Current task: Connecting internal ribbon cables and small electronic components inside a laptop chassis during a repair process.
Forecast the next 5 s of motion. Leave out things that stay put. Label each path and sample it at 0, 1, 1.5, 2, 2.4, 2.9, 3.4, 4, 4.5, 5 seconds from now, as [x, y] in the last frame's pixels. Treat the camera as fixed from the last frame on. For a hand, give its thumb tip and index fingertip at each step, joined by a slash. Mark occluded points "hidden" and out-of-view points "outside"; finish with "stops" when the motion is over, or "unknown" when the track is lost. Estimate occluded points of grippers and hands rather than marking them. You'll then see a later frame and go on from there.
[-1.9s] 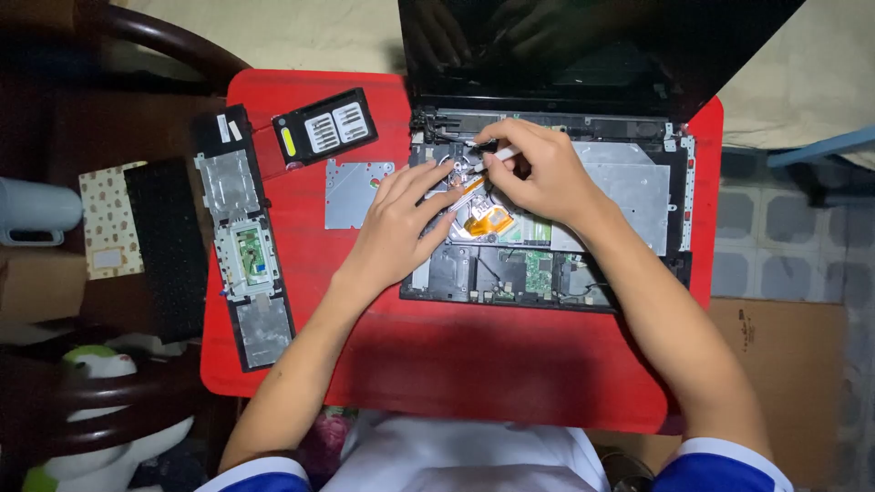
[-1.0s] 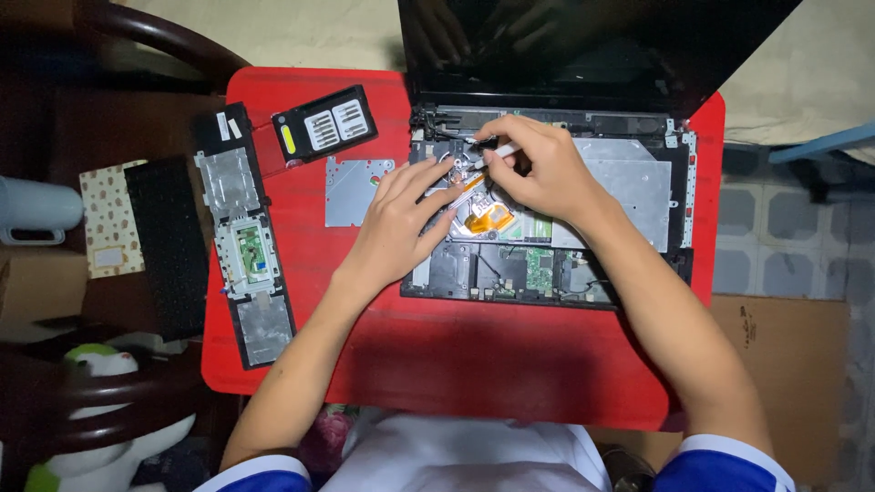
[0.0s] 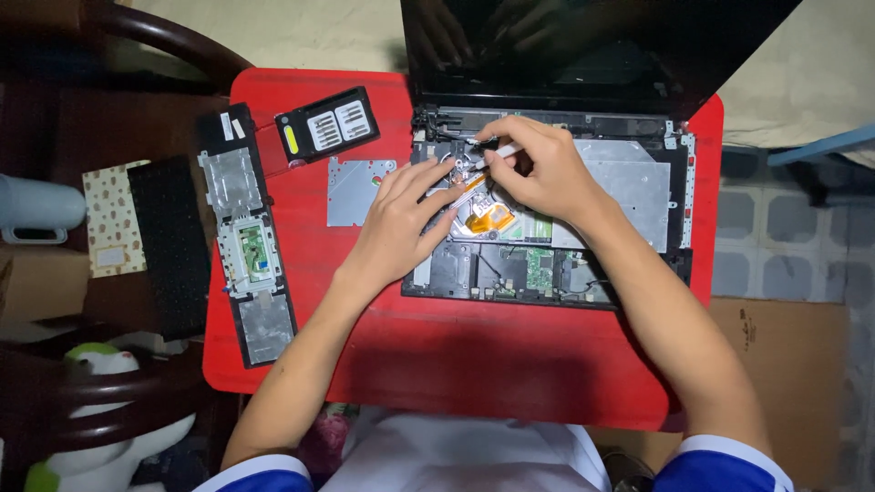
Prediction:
right hand: [486, 152]/[477, 136] [481, 157]/[472, 148] [482, 156]/[475, 148] [478, 163]/[467, 144] [475, 161]/[464, 141] [474, 163]/[464, 154] [476, 157]/[465, 147] [476, 158]/[461, 133] [481, 159]/[467, 139] [477, 159]/[464, 129]

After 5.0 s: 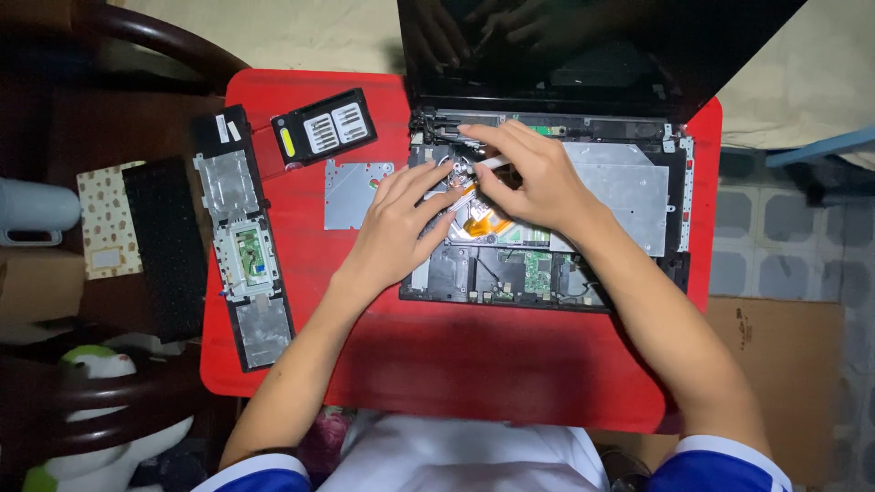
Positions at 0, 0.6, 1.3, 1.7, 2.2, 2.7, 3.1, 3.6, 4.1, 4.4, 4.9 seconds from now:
right hand: [475, 162]/[462, 132] [476, 161]/[463, 134] [476, 158]/[464, 147] stops

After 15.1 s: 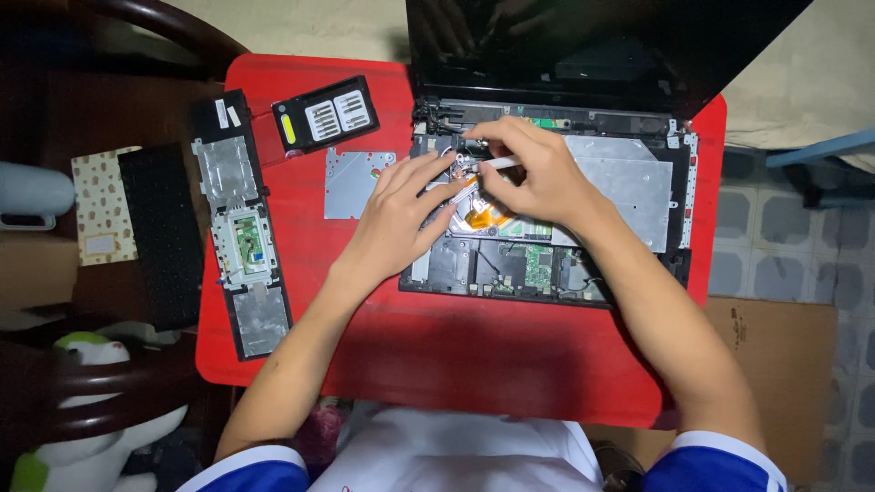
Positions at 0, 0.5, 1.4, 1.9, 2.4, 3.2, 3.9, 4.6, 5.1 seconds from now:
small white precision screwdriver: [499, 163] [503, 162] [492, 168] [489, 165] [486, 164] [487, 166] [489, 165] [505, 161] [526, 143]
right hand: [480, 161]/[467, 135] [478, 155]/[468, 133] [469, 166]/[455, 146] [469, 167]/[458, 154] [468, 171]/[455, 149] [471, 170]/[456, 148] [474, 171]/[458, 142] [486, 155]/[471, 141] [520, 136]/[508, 129]

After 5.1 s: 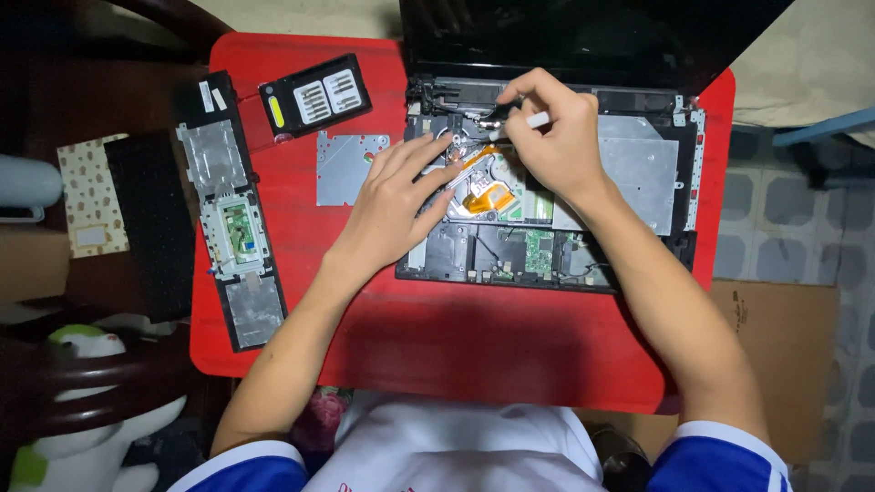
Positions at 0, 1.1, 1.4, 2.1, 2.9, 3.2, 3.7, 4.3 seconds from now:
small white precision screwdriver: [526, 122] [509, 131] [506, 133] [501, 138] stops
right hand: [520, 114]/[507, 108] [492, 120]/[482, 110] [486, 121]/[481, 112] [482, 133]/[474, 119] [480, 133]/[471, 117] [477, 137]/[472, 110] [472, 141]/[465, 113] [472, 140]/[461, 111]

